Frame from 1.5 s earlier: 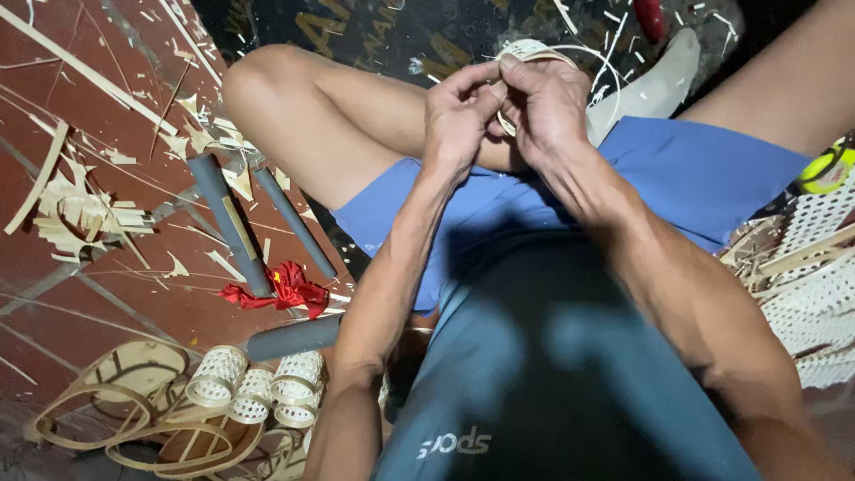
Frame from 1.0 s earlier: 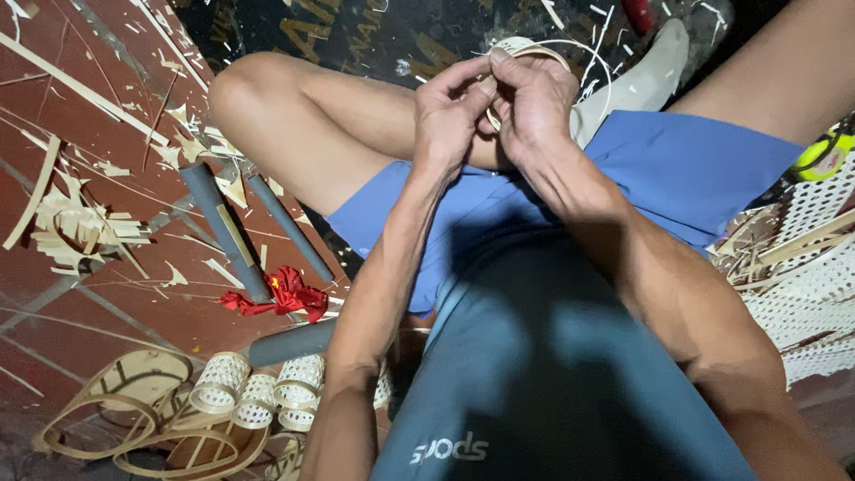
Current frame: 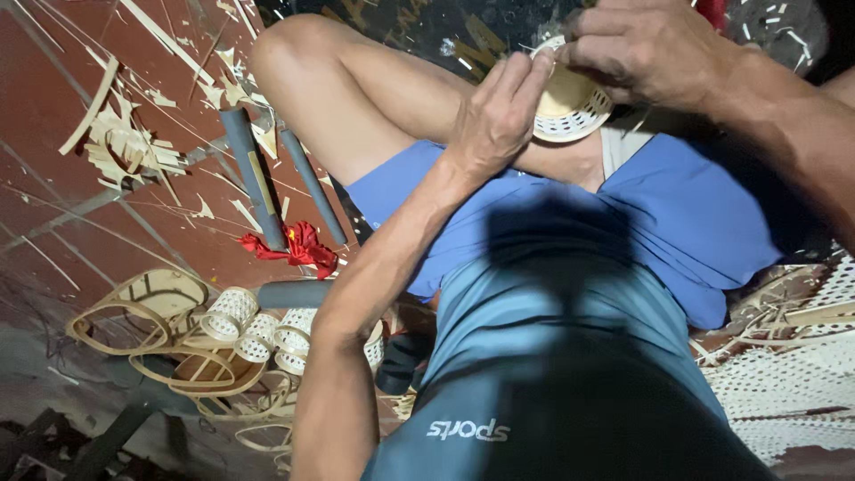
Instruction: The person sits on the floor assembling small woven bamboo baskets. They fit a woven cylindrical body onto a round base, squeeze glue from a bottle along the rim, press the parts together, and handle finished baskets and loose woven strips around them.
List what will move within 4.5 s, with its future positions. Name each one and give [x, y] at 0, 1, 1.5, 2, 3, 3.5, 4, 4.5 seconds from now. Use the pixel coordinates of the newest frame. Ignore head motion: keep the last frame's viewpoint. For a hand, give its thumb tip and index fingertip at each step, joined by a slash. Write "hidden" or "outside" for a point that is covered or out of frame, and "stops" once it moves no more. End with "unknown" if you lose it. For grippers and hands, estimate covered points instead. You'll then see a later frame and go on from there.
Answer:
small woven bamboo basket: [569, 96] [533, 42] [523, 66] [500, 130] [494, 170] [485, 138] [488, 119] [471, 114]
thin bamboo strip: [556, 44] [528, 6] [571, 60] hidden hidden [470, 107] [481, 101] [492, 96]
left hand: [530, 90]/[548, 52] [528, 28]/[514, 19] [507, 43]/[498, 38] [483, 68]/[482, 70] [469, 139]/[474, 130] [460, 131]/[458, 124] [464, 105]/[464, 98] [449, 140]/[452, 112]
right hand: [588, 87]/[567, 58] [560, 25]/[560, 13] [536, 24]/[536, 13] [501, 75]/[499, 56] [520, 119]/[514, 112] [487, 103]/[490, 92] [477, 77]/[491, 69] [443, 118]/[453, 118]

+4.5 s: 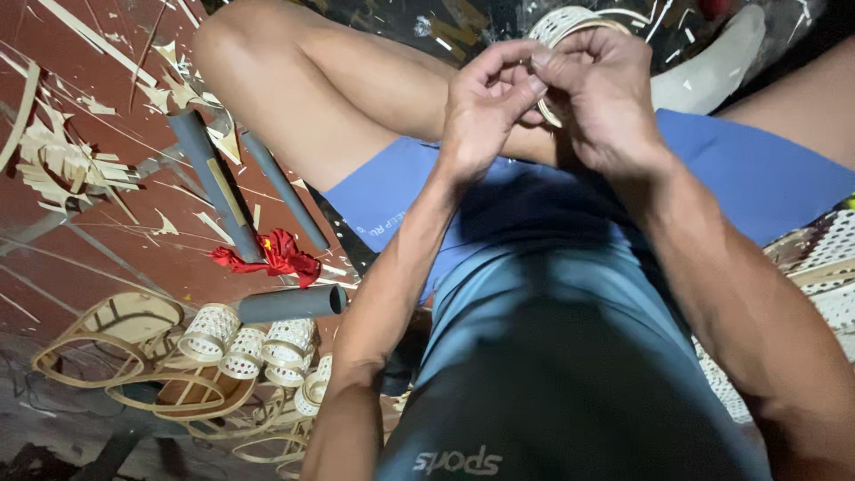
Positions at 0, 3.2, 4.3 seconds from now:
small woven bamboo basket: [572, 48] [597, 62] [580, 38]
thin bamboo strip: [601, 23] [615, 12] [588, 45]
left hand: [541, 81]/[543, 49] [566, 35]/[566, 38] [565, 59]/[545, 49]

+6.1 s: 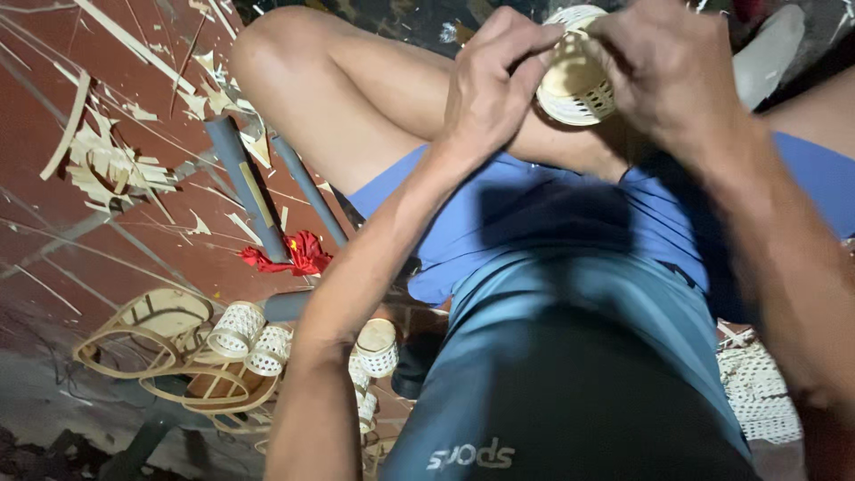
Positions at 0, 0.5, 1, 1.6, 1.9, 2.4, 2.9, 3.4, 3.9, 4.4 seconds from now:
small woven bamboo basket: [577, 69] [603, 61] [588, 64] [616, 52] [622, 71] [636, 77] [651, 90] [635, 76] [637, 83] [620, 80]
left hand: [542, 54]/[553, 30] [558, 58]/[567, 39] [554, 61]/[565, 31] [556, 79]/[587, 36] [561, 101]/[592, 38] [609, 39]/[610, 36] [638, 91]/[626, 84] [594, 41]/[615, 17] [600, 76]/[627, 40] [578, 116]/[576, 69]
right hand: [603, 58]/[612, 53] [587, 21]/[586, 5] [608, 51]/[626, 57] [575, 123]/[565, 111] [620, 191]/[607, 179] [637, 33]/[634, 27] [693, 82]/[661, 67] [648, 48]/[663, 27] [656, 45]/[674, 20] [658, 97]/[673, 70]

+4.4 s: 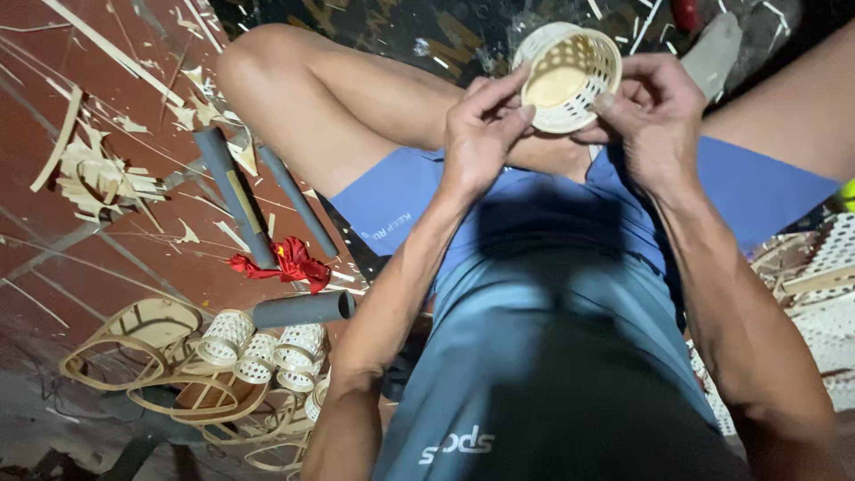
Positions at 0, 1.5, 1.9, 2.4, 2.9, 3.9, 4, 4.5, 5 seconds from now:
small woven bamboo basket: [566, 77] [571, 97] [585, 89] [588, 92] [585, 109] [578, 102] [572, 95] [579, 82] [580, 101]
left hand: [532, 112]/[527, 69] [521, 80]/[517, 53] [562, 66]/[568, 45] [577, 67]/[569, 63] [572, 83]/[559, 83] [540, 122]/[534, 85] [536, 118]/[531, 79] [539, 110]/[533, 67] [538, 122]/[532, 82]
right hand: [601, 92]/[612, 68] [620, 105]/[616, 99] [629, 84]/[632, 53] [625, 68]/[634, 70] [606, 80]/[624, 80] [621, 112]/[630, 100] [619, 103]/[625, 94] [620, 85]/[627, 75] [625, 107]/[628, 95]

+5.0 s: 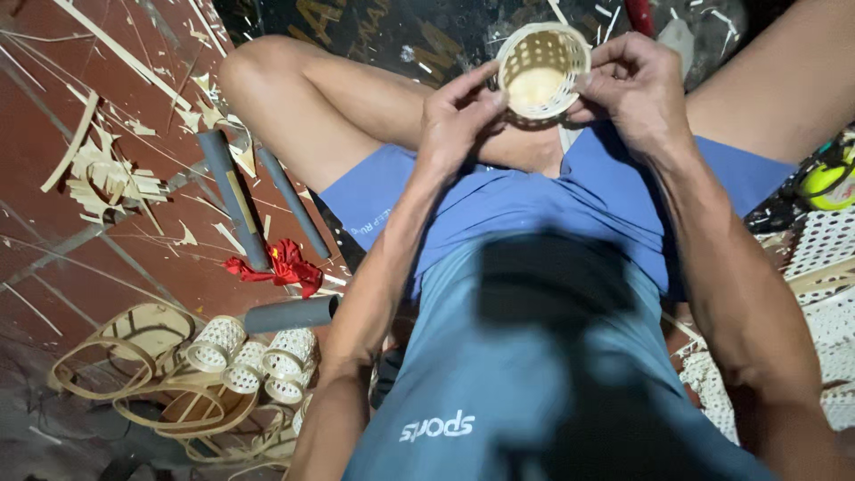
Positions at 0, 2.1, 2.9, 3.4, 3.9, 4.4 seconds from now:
small woven bamboo basket: [542, 73] outside [569, 89] [561, 111] [547, 76] [551, 85]
glue bottle with red cap: hidden hidden [798, 36] [795, 54] [760, 90] [731, 83]
left hand: [504, 93]/[499, 61] [610, 114]/outside [552, 165]/outside [549, 181]/[507, 8] [537, 148]/outside [540, 147]/outside
right hand: [583, 76]/[586, 66] outside [755, 83]/outside [759, 89]/outside [721, 125]/[759, 18] [698, 129]/[728, 31]

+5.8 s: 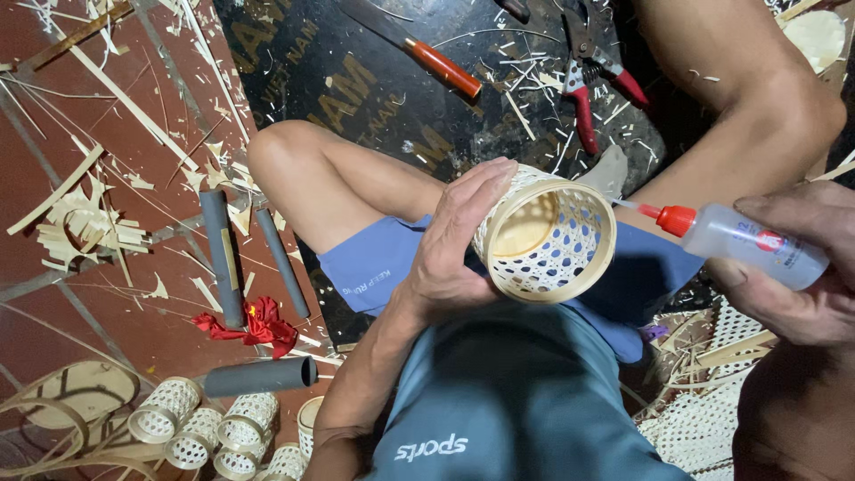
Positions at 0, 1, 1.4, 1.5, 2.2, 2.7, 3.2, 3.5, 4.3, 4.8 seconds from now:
small woven bamboo basket: [545, 234] [519, 217] [516, 215] [515, 213] [521, 213] [551, 215] [547, 223] [548, 233] [542, 298] [534, 290]
glue bottle with red cap: [745, 242] [728, 277] [725, 285] [719, 291] [714, 294] [673, 304] [656, 302] [664, 303] [567, 298] [588, 277]
left hand: [539, 274]/[503, 177] [530, 262]/[467, 162] [528, 257]/[459, 163] [528, 257]/[457, 165] [528, 256]/[468, 174] [541, 252]/[501, 161] [548, 266]/[502, 169] [533, 279]/[501, 176] [520, 369]/[519, 226] [502, 369]/[510, 229]
right hand: [724, 259]/[755, 203] [700, 280]/[707, 245] [706, 286]/[713, 254] [702, 286]/[698, 257] [694, 300]/[705, 261] [659, 309]/[670, 270] [629, 310]/[642, 268] [658, 311]/[657, 264] [571, 278]/[580, 260] [598, 261]/[591, 239]

